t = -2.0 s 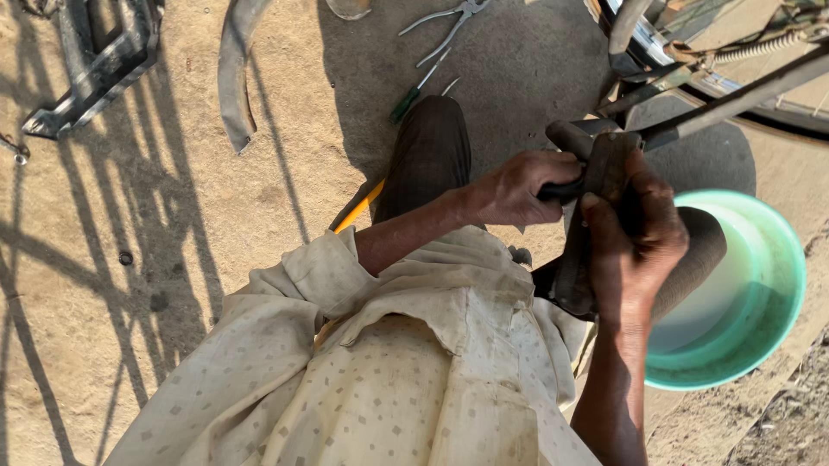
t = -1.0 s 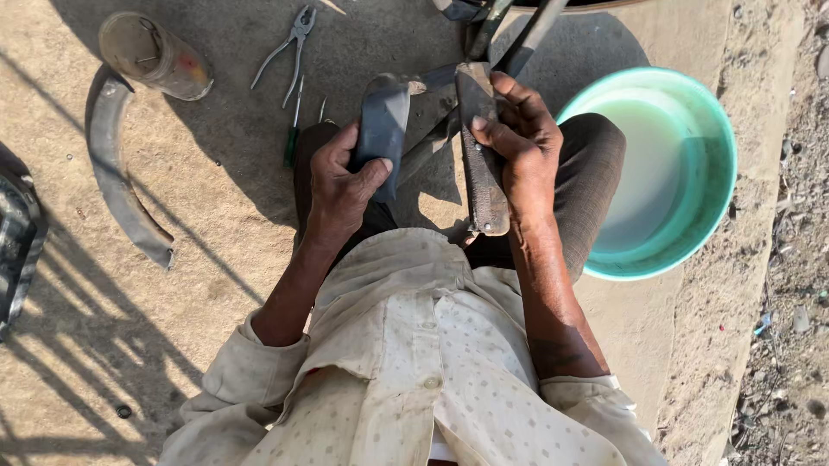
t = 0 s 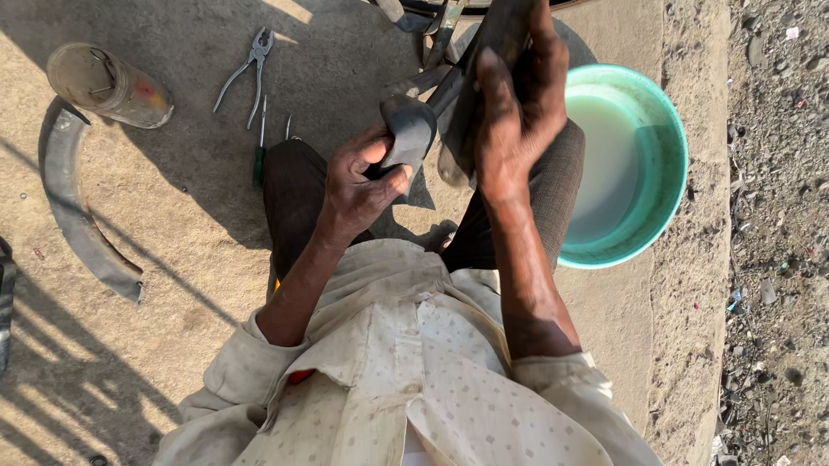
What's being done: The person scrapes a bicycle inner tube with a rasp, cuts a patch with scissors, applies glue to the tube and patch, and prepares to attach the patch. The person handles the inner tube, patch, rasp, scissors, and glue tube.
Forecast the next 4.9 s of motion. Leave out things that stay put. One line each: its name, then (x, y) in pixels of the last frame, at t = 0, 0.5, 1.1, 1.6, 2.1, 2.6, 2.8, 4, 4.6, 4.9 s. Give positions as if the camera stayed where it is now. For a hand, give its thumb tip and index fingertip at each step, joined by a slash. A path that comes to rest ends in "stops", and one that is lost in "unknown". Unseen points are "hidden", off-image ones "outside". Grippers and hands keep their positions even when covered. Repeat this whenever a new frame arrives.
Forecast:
black bicycle inner tube: (409, 132) (391, 129) (410, 124) (398, 132) (407, 124) (389, 132) (405, 133) (379, 130) (370, 138) (377, 148)
flat dark rasp: (482, 84) (433, 171) (464, 182) (444, 83) (479, 140) (426, 90) (466, 177) (418, 74) (410, 140) (414, 156)
left hand: (402, 172)/(405, 158) (401, 174)/(406, 161) (403, 172)/(409, 150) (403, 181)/(414, 153) (404, 180)/(411, 154) (395, 182)/(402, 166) (392, 176)/(400, 149) (386, 181)/(395, 148) (385, 183)/(396, 143) (385, 179)/(397, 127)
right hand: (472, 88)/(499, 37) (427, 133)/(441, 75) (465, 124)/(492, 66) (448, 91)/(469, 46) (475, 122)/(486, 81) (443, 104)/(456, 65) (452, 137)/(474, 84) (423, 74)/(434, 33) (395, 106)/(400, 75) (412, 117)/(412, 80)

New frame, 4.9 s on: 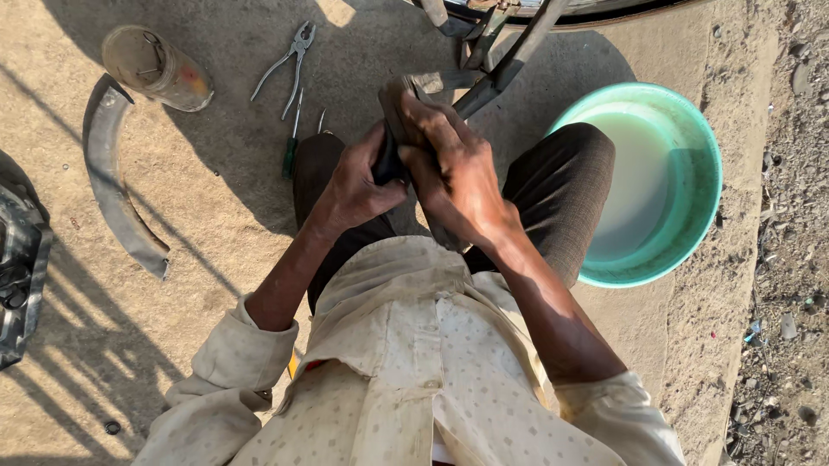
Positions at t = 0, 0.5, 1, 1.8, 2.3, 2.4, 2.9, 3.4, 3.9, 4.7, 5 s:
black bicycle inner tube: (389, 153) (413, 123) (394, 150) (484, 103) (514, 103) (521, 104) (468, 136) (487, 124) (460, 154) (384, 124) (389, 138)
flat dark rasp: (420, 162) (462, 57) (426, 138) (575, 83) (586, 82) (587, 86) (512, 149) (595, 62) (497, 191) (505, 152) (448, 176)
left hand: (395, 184)/(409, 133) (399, 183)/(415, 113) (401, 179)/(420, 118) (454, 169)/(460, 137) (470, 166)/(489, 117) (473, 164)/(502, 105) (474, 156)/(508, 92) (458, 169)/(489, 105) (452, 169)/(480, 119) (391, 158)/(393, 144) (389, 164)/(393, 147)
right hand: (418, 123)/(418, 87) (481, 30)/(488, 19) (435, 83)/(439, 44) (614, 47)/(607, 5) (621, 59)/(622, 8) (614, 63)/(617, 11) (535, 89)/(590, 18) outside (545, 74)/(567, 41) (507, 141)/(519, 103) (434, 162)/(436, 111)

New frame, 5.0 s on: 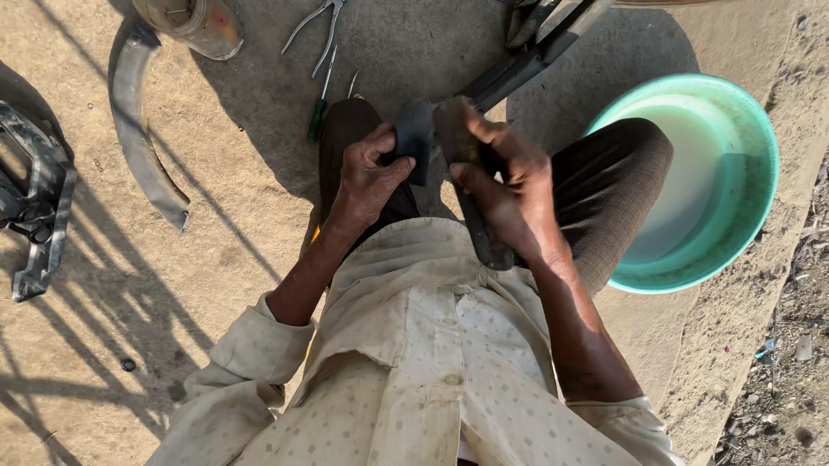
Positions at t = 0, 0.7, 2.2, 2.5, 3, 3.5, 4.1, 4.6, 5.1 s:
black bicycle inner tube: (414, 137) (423, 150) (428, 152) (419, 138) (440, 120) (451, 120) (445, 111) (438, 164) (444, 143)
flat dark rasp: (471, 184) (459, 206) (476, 80) (457, 80) (577, 99) (526, 62) (484, 58) (468, 153) (499, 61)
left hand: (411, 164)/(418, 147) (415, 169)/(422, 155) (419, 190)/(433, 163) (417, 189)/(432, 137) (419, 174)/(438, 98) (437, 172)/(454, 104) (434, 171)/(447, 90) (432, 178)/(441, 101) (433, 187)/(437, 111)
right hand: (458, 168)/(468, 116) (447, 133)/(454, 87) (463, 61)/(472, 50) (460, 58)/(482, 34) (572, 73)/(620, 28) (539, 22)/(551, 6) (489, 16)/outside (449, 114)/(434, 85) (494, 57)/(521, 16)

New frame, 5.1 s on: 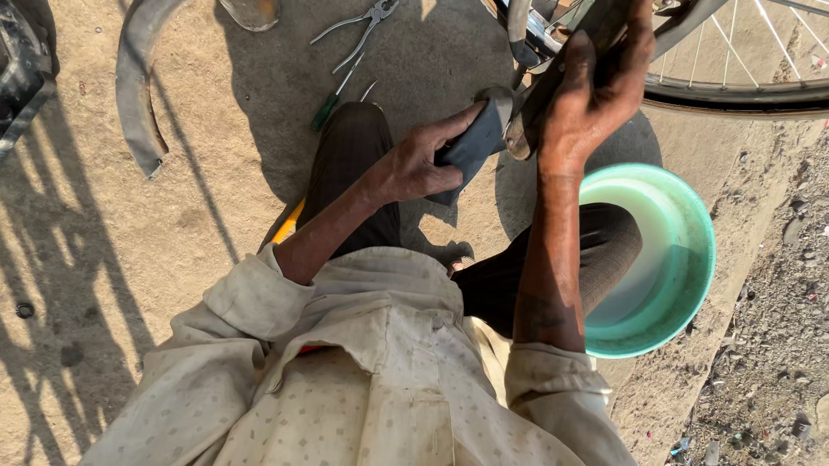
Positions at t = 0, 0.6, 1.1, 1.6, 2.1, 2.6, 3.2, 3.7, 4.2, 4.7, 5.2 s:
black bicycle inner tube: (475, 140) (411, 115) (362, 95) (275, 41) (364, 8) stops
flat dark rasp: (557, 78) (564, 81) (484, 196) (445, 196) stops
curved scrap rubber strip: (135, 75) (135, 75) (135, 75) (135, 75) (135, 75) (135, 75) (83, 112) (87, 43) outside (559, 57) (620, 121)
large black-handled scissors: hidden hidden hidden hidden hidden hidden (146, 87) (261, 124) (293, 136) (444, 141) (532, 218)
right hand: (572, 66)/(616, 34) (561, 66)/(569, 53) (488, 192)/(484, 159) (465, 213)/(452, 190) (387, 139)/(359, 126) (301, 162)/(285, 158) (271, 160)/(280, 160) (318, 203)/(329, 181) (326, 211)/(327, 199) (441, 214)/(438, 210) (496, 302)/(502, 277)

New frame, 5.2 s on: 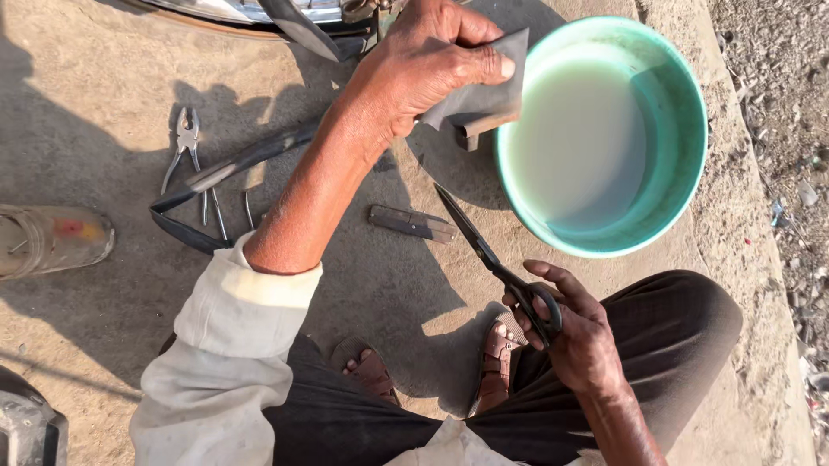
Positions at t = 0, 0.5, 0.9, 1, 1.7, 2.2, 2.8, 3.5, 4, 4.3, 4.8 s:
curved scrap rubber strip: (482, 93) (435, 83) (442, 120) (437, 140) (444, 80) stops
large black-handled scissors: (497, 268) (496, 244) (483, 232) (484, 220) (464, 218) (479, 201) (432, 199) (462, 174) (467, 173) (473, 171) (538, 127)
small grey rubber patch: hidden hidden hidden hidden (424, 171) (430, 138) (403, 93) (441, 126) (447, 142) (443, 138) (456, 144)
left hand: (503, 72)/(506, 53) (455, 68)/(456, 44) (467, 118)/(463, 99) (465, 130)/(451, 117) (445, 165)/(436, 166) (439, 124)/(428, 126) (398, 59)/(400, 69) (446, 102)/(446, 111) (452, 126)/(445, 137) (444, 107)/(454, 122) (466, 123)/(476, 103)
right hand: (544, 291)/(527, 261) (571, 338)/(463, 274) (534, 315)/(455, 259) (525, 304)/(460, 243) (450, 298)/(454, 254) (463, 262)/(466, 232) (429, 270)/(426, 228) (438, 236)/(444, 204) (445, 226)/(448, 209) (455, 223)/(458, 206) (488, 181)/(506, 151)

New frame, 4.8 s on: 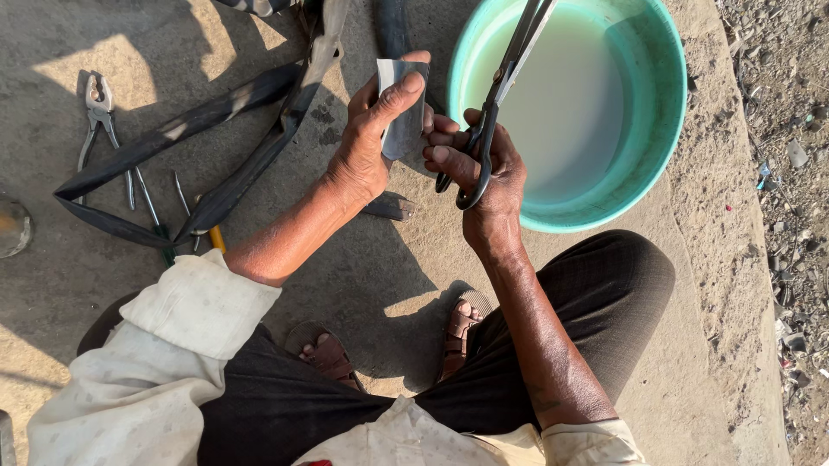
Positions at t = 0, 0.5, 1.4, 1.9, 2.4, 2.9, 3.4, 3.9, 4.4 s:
large black-handled scissors: (500, 84) (502, 88) (399, 174) (416, 145) (413, 144) (399, 177) (387, 204) (394, 168) (393, 162)
small grey rubber patch: (403, 109) (425, 137) (358, 32) (385, 49) (370, 34) (350, 28) (323, 54) (349, 69) (352, 67)
left hand: (407, 84)/(428, 57) (410, 110)/(426, 116) (343, 17)/(352, 27) (376, 49)/(379, 66) (368, 45)/(377, 53) (336, 29)/(336, 33) (325, 47)/(281, 59) (351, 61)/(339, 60) (349, 57)/(334, 48)
right hand: (441, 153)/(467, 114) (455, 145)/(489, 101) (386, 252)/(387, 199) (385, 224)/(397, 175) (385, 225)/(396, 187) (381, 261)/(380, 208) (417, 280)/(389, 239) (412, 252)/(385, 205) (390, 252)/(387, 199)

